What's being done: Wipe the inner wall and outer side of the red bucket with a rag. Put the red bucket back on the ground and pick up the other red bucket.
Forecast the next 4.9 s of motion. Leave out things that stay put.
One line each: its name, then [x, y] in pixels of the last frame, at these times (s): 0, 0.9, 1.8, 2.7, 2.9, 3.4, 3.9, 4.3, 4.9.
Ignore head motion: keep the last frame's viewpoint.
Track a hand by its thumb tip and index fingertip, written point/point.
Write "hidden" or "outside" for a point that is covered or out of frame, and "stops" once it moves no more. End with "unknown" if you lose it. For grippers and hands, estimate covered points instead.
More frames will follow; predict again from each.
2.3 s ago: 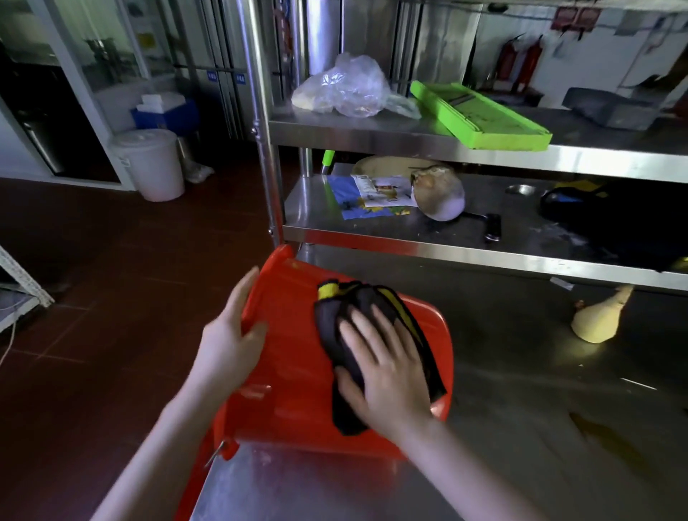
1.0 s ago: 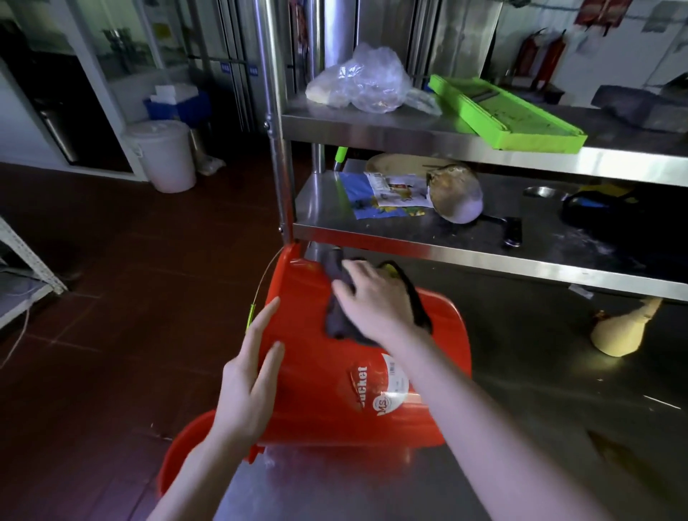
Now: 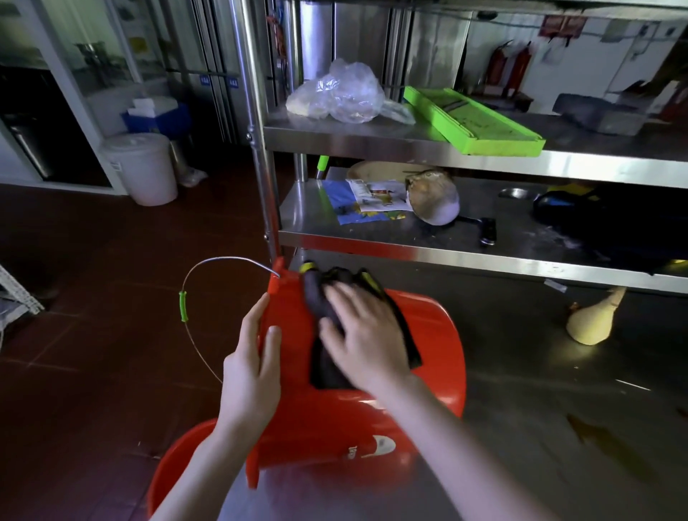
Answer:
red plastic bucket: [349, 376] [327, 380] [331, 377] [321, 341] [290, 338] [182, 349] [61, 418] [59, 420] [100, 440]
dark gray and yellow rag: [355, 325] [397, 346] [386, 337] [419, 469] [409, 447] stops
left hand: [274, 325]/[272, 292] [259, 287]/[251, 274] [236, 297]/[235, 274] [235, 327]/[220, 340] [224, 352]/[202, 359] outside outside outside outside
right hand: [327, 318]/[331, 294] [376, 344]/[379, 313] [350, 340]/[355, 311] [423, 476]/[418, 426] [354, 431]/[356, 379] [133, 488]/[227, 407] outside/[47, 457] outside [76, 435]/[110, 400]

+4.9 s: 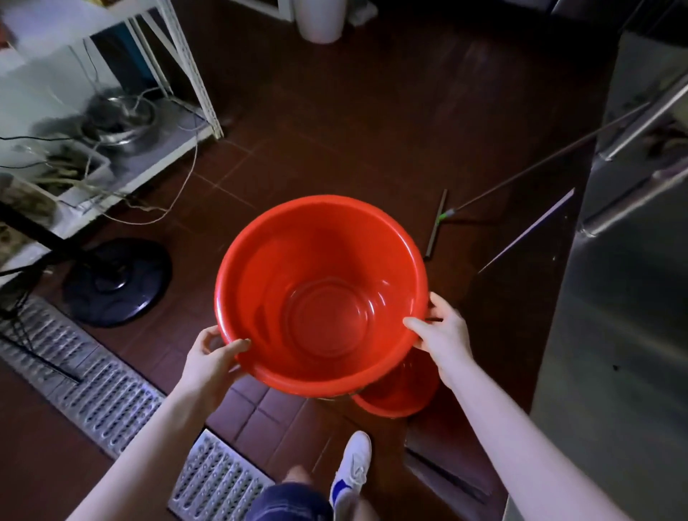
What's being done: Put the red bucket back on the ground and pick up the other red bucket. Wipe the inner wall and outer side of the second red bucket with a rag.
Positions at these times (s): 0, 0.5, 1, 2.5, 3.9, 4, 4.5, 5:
red plastic bucket: [323, 295] [319, 229] [322, 241] [507, 369] stops
red plastic bucket: [400, 389] [400, 389] [400, 389] [371, 349] hidden hidden outside outside
left hand: [245, 347]/[232, 332] [272, 300]/[264, 291] [291, 289]/[287, 281] [324, 342]/[319, 326] unknown
right hand: [402, 321]/[421, 291] [371, 286]/[381, 273] [365, 284]/[375, 275] [430, 349]/[433, 331] unknown

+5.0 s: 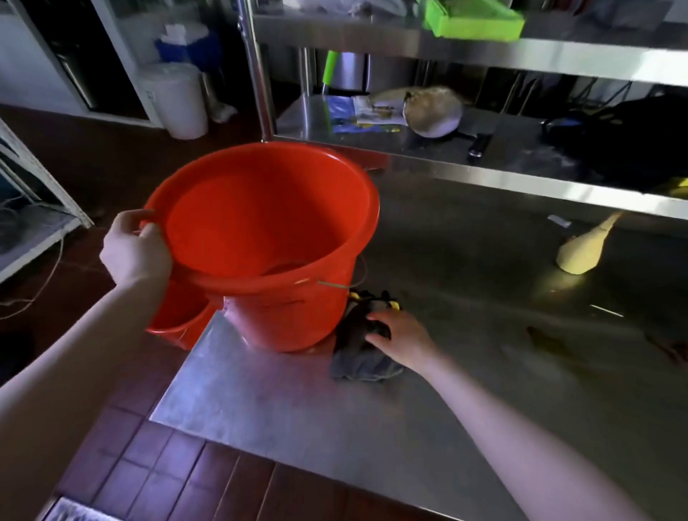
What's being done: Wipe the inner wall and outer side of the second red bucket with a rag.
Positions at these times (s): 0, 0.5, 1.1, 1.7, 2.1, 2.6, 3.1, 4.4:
red plastic bucket: [269, 245] [301, 240] [345, 232] [315, 213] [333, 214] [347, 214] [345, 212] [330, 219]
dark gray and yellow rag: [365, 339] [389, 337] [480, 233] [433, 257] [419, 270] [459, 227] [444, 248] [443, 238]
left hand: [147, 226]/[153, 210] [235, 231]/[251, 256] [344, 234]/[337, 252] [309, 243]/[285, 252] [326, 264]/[301, 255] [307, 230]/[303, 230] [347, 261]/[337, 259] [333, 269]/[312, 263]
right hand: [369, 334]/[369, 316] [380, 363]/[381, 354] [463, 238]/[462, 227] [403, 239]/[403, 249] [400, 241]/[398, 261] [450, 209]/[446, 226] [425, 228]/[431, 246] [431, 220]/[434, 242]

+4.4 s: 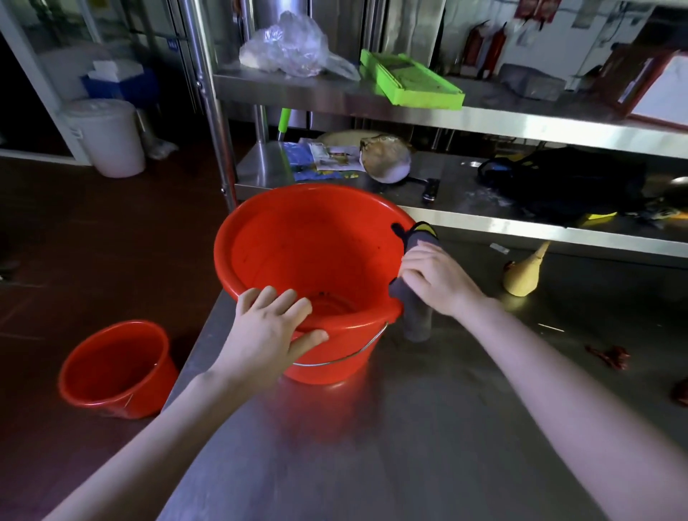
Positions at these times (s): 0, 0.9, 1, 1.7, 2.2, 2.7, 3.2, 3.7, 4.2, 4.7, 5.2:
red plastic bucket: [317, 279] [328, 287] [321, 287] [323, 288] [319, 287] [326, 288] [322, 286] [306, 293] [303, 292] [324, 303] [307, 314]
dark gray and yellow rag: [416, 281] [380, 342] [372, 345] [395, 321] [380, 339] [397, 329] [421, 292] [404, 298] [393, 319] [394, 401] [343, 437]
left hand: [324, 329]/[298, 323] [313, 344]/[288, 331] [317, 348]/[290, 340] [283, 325]/[271, 307] [328, 339]/[311, 332] [309, 339]/[288, 326] [335, 354]/[315, 342] [272, 337]/[256, 323] [307, 357]/[285, 349] [314, 414]/[294, 391] [216, 403]/[180, 354]
right hand: [408, 269]/[412, 289] [355, 316]/[361, 336] [342, 321]/[351, 340] [371, 295]/[381, 315] [348, 312]/[354, 330] [373, 302]/[377, 325] [406, 289]/[413, 312] [384, 283]/[391, 300] [362, 311]/[372, 327] [310, 382]/[337, 401] [276, 422]/[295, 420]

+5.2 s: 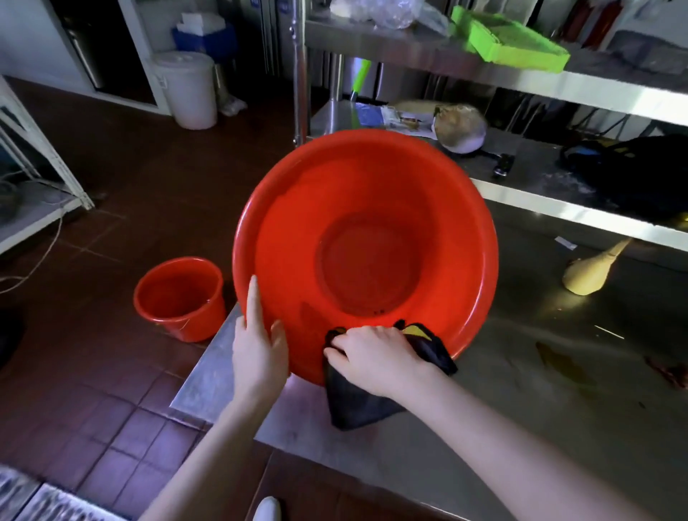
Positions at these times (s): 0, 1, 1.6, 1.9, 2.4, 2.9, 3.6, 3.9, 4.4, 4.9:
red plastic bucket: [365, 258] [381, 265] [371, 264] [366, 258] [387, 265] [379, 260] [405, 269] [403, 256] [395, 257] [396, 261]
dark gray and yellow rag: [382, 374] [385, 307] [337, 330] [368, 286] [403, 307] [349, 331] [432, 299] [392, 301] [394, 283] [392, 289]
left hand: [276, 320]/[253, 271] [311, 335]/[289, 307] [297, 326]/[295, 305] [310, 331]/[296, 308] [314, 337]/[303, 311] [301, 332]/[298, 308] [320, 313]/[313, 287] [331, 316]/[321, 299] stops
right hand: [325, 347]/[340, 352] [361, 299]/[371, 281] [315, 319]/[326, 297] [347, 276]/[359, 262] [378, 300]/[391, 283] [326, 320]/[339, 296] [404, 291]/[420, 275] [368, 287]/[382, 270] [373, 270]/[387, 259] [371, 276]/[385, 263]

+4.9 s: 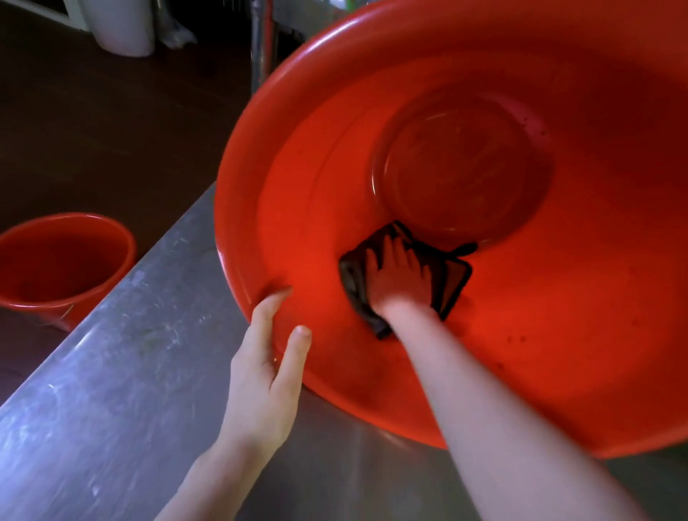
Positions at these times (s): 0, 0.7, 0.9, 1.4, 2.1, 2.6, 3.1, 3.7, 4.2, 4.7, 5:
red plastic bucket: [462, 220] [445, 224] [448, 234] [430, 213] [460, 223] [448, 213] [424, 207] [432, 222] [472, 278] [457, 260] [456, 258]
dark gray and yellow rag: [403, 277] [420, 292] [360, 349] [355, 298] [410, 277] [373, 332] [385, 284] [384, 284] [432, 309] [406, 288] [339, 346]
left hand: [304, 332]/[300, 295] [281, 325]/[279, 304] [282, 322]/[287, 314] [289, 324]/[286, 302] [292, 285]/[292, 221] [312, 368]/[293, 308] [293, 347]/[267, 296] [270, 367]/[252, 333] [291, 315]/[275, 274] [302, 345]/[282, 300] [296, 343]/[282, 301]
right hand: [371, 254]/[392, 236] [380, 270]/[402, 247] [314, 327]/[337, 282] [322, 274]/[344, 238] [375, 263]/[385, 236] [329, 312]/[346, 270] [344, 262]/[365, 238] [350, 260]/[371, 240] [391, 288]/[414, 266] [372, 264]/[397, 248] [300, 320]/[332, 274]

